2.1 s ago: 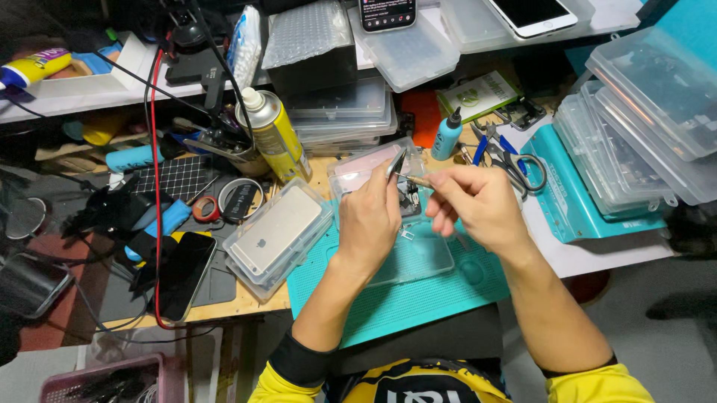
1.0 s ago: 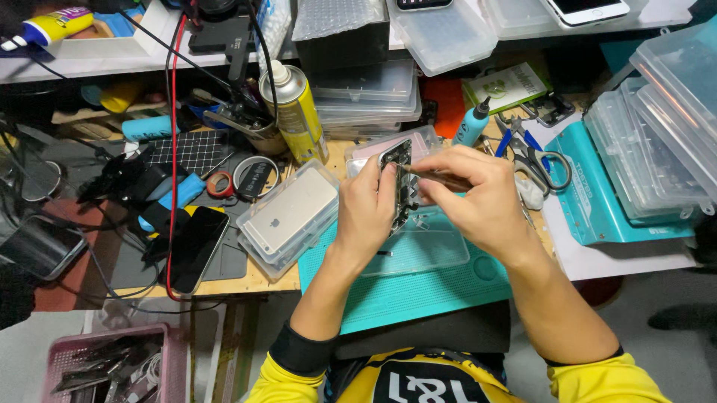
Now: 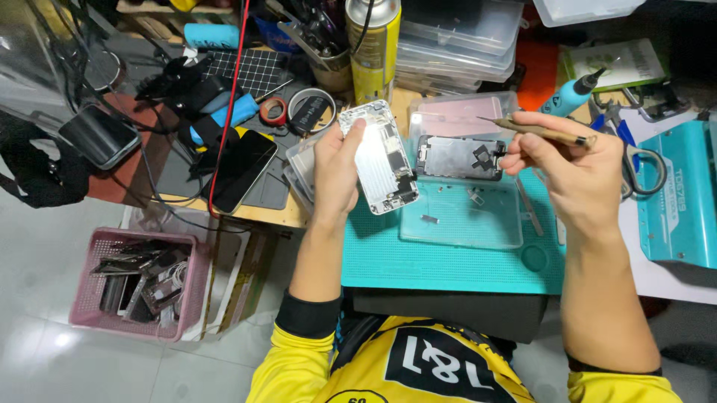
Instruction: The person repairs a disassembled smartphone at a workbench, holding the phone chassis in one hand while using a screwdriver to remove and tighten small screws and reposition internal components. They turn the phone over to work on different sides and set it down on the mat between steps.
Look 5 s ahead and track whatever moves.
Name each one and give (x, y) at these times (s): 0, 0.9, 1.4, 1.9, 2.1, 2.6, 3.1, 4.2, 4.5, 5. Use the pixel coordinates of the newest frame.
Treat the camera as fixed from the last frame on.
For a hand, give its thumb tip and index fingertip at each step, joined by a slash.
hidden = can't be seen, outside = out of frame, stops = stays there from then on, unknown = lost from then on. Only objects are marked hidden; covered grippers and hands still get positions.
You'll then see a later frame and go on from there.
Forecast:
opened smartphone chassis: (379, 157) (470, 156) (478, 143) (464, 163) (475, 170) (475, 170) (501, 182) (384, 151) (367, 143) (344, 135)
bronze precision screwdriver: (538, 131) (561, 135) (502, 153) (607, 133) (605, 151) (546, 174) (572, 179) (430, 128) (414, 117) (393, 125)
curved metal tweezers: (529, 207) (529, 207) (529, 207) (529, 207) (529, 207) (529, 207) (558, 168) (377, 102) (351, 88) (317, 71)
left hand: (360, 125)/(371, 118) (475, 134)/(481, 118) (481, 133)/(484, 112) (468, 133)/(475, 119) (480, 139)/(488, 124) (485, 139)/(489, 127) (506, 145)/(503, 134) (368, 107)/(371, 72) (349, 99)/(349, 62) (327, 80)/(327, 49)
right hand: (518, 139)/(514, 117) (554, 136)/(541, 133) (492, 159)/(508, 137) (606, 111)/(553, 120) (647, 107)/(583, 133) (533, 184)/(549, 186) (562, 176)/(573, 173) (410, 128)/(419, 119) (390, 120)/(405, 110) (362, 109)/(382, 101)

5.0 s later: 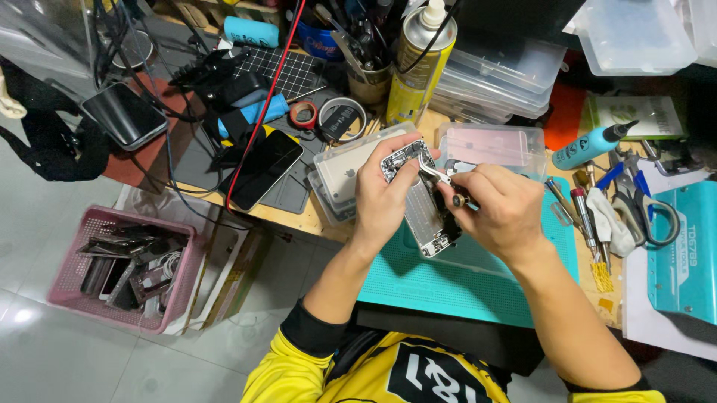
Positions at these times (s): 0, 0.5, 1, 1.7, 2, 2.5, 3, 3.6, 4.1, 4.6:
opened smartphone chassis: (421, 198) (418, 194) (440, 190) (517, 203) (523, 196) (504, 172) (494, 179) (506, 186) (512, 179) (513, 180)
bronze precision screwdriver: (464, 201) (476, 188) (535, 178) (581, 205) (554, 205) (523, 186) (526, 174) (545, 196) (544, 194) (545, 200)
curved metal tweezers: (438, 176) (445, 158) (524, 149) hidden hidden hidden hidden hidden hidden hidden
left hand: (416, 159)/(418, 137) (412, 156)/(417, 133) (442, 149)/(450, 129) (536, 157)/(545, 142) (531, 155)/(535, 138) (502, 142)/(508, 120) (480, 133)/(502, 115) (468, 121)/(518, 121) (510, 159)/(529, 120) (511, 162)/(528, 134)
right hand: (442, 185)/(459, 185) (446, 177)/(464, 177) (518, 172)/(529, 175) (550, 211)/(568, 196) (536, 202)/(556, 194) (513, 187)/(532, 177) (509, 185)/(534, 179) (530, 194)/(548, 179) (532, 191)/(547, 171) (535, 195)/(557, 169)

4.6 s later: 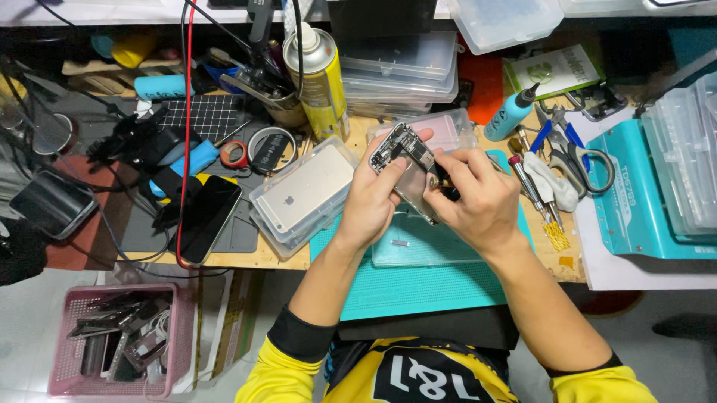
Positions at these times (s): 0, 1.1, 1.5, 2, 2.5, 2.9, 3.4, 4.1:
opened smartphone chassis: (409, 174) (465, 213) (464, 208) (430, 153) (440, 147) (430, 125) (422, 121) (427, 134)
bronze precision screwdriver: (440, 185) (508, 188) (523, 201) (474, 187) (464, 191) (474, 160) (469, 153) (476, 162)
left hand: (402, 158)/(411, 128) (471, 182)/(479, 170) (463, 181)/(467, 163) (421, 167)/(427, 122) (418, 163)/(435, 112) (418, 144)/(424, 92) (418, 136)/(420, 98) (420, 145)/(426, 110)
right hand: (433, 181)/(440, 155) (486, 182)/(506, 174) (486, 189)/(516, 187) (470, 187)/(485, 185) (483, 179)/(466, 193) (465, 163)/(464, 152) (461, 154)/(458, 146) (458, 161)/(461, 146)

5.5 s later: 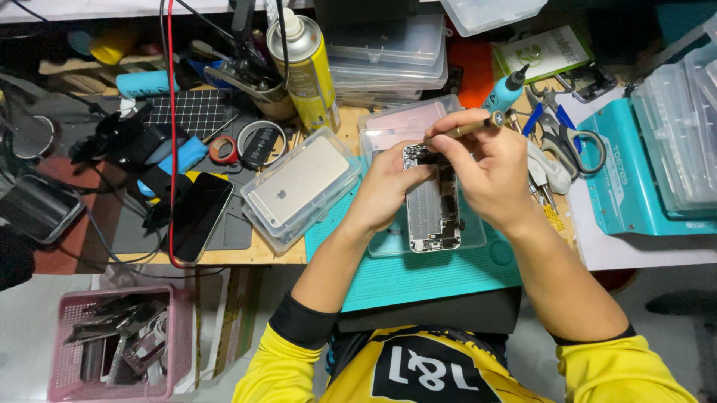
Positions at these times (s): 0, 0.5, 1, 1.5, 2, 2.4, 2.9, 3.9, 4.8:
opened smartphone chassis: (431, 199) (396, 189) (421, 201) (433, 202) (438, 204) (438, 203) (437, 200) (432, 202) (397, 207)
bronze precision screwdriver: (465, 130) (474, 140) (468, 128) (486, 176) (504, 170) (497, 185) (488, 176) (482, 173) (496, 170)
curved metal tweezers: (499, 213) (499, 213) (499, 213) (499, 213) (501, 155) (477, 172) (463, 166) (454, 166) (456, 172)
left hand: (432, 170)/(439, 148) (394, 163)/(397, 139) (424, 175)/(430, 154) (442, 177)/(449, 148) (445, 176)/(449, 144) (444, 174)/(445, 141) (438, 171)/(437, 138) (436, 173)/(434, 142) (399, 180)/(396, 147)
right hand: (440, 139)/(438, 130) (459, 144)/(456, 148) (463, 136)/(461, 132) (476, 189)/(489, 181) (496, 172)/(490, 153) (485, 182)/(479, 158) (475, 179)/(472, 159) (462, 178)/(464, 163) (466, 184)/(471, 179)

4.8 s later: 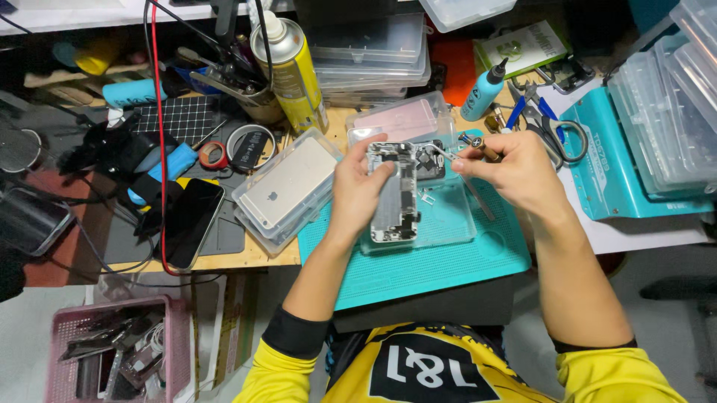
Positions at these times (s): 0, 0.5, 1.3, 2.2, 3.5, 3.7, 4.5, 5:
opened smartphone chassis: (392, 193) (317, 223) (410, 190) (429, 183) (425, 186) (423, 181) (438, 200) (452, 208)
bronze precision screwdriver: (485, 151) (419, 226) (493, 174) (473, 139) (435, 180) (459, 161) (482, 151) (488, 146)
curved metal tweezers: (447, 154) (401, 233) (476, 193) (476, 193) hidden hidden hidden hidden
left hand: (393, 167)/(388, 135) (302, 199)/(285, 166) (398, 171)/(399, 146) (408, 152)/(422, 152) (407, 155)/(420, 157) (401, 157)/(413, 152) (426, 169)/(436, 162) (438, 172)/(449, 167)
right hand: (458, 166)/(462, 162) (413, 242)/(419, 228) (482, 179)/(494, 176) (459, 139)/(451, 137) (441, 177)/(423, 158) (445, 165)/(447, 147) (460, 152)/(469, 142) (467, 153)/(507, 107)

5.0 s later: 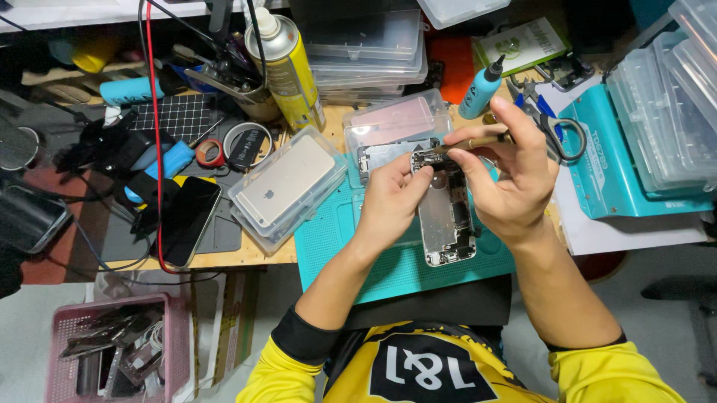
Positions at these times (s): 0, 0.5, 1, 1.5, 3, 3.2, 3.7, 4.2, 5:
opened smartphone chassis: (444, 207) (440, 207) (439, 207) (438, 209) (413, 212) (401, 217) (380, 213) (382, 197) (442, 180)
bronze precision screwdriver: (479, 141) (472, 145) (478, 140) (471, 143) (435, 139) (424, 144) (379, 141) (384, 123) (477, 106)
left hand: (429, 169)/(441, 164) (429, 171)/(436, 169) (426, 169)/(438, 161) (425, 171)/(434, 172) (401, 171)/(409, 173) (394, 177)/(403, 178) (366, 178)/(380, 174) (371, 158)/(381, 158) (438, 149)/(445, 142)
right hand: (458, 149)/(498, 99) (446, 150)/(482, 108) (451, 145)/(503, 106) (443, 145)/(489, 105) (427, 147)/(442, 103) (403, 156)/(420, 105) (360, 153)/(362, 98) (365, 133)/(376, 76) (456, 118)/(500, 59)

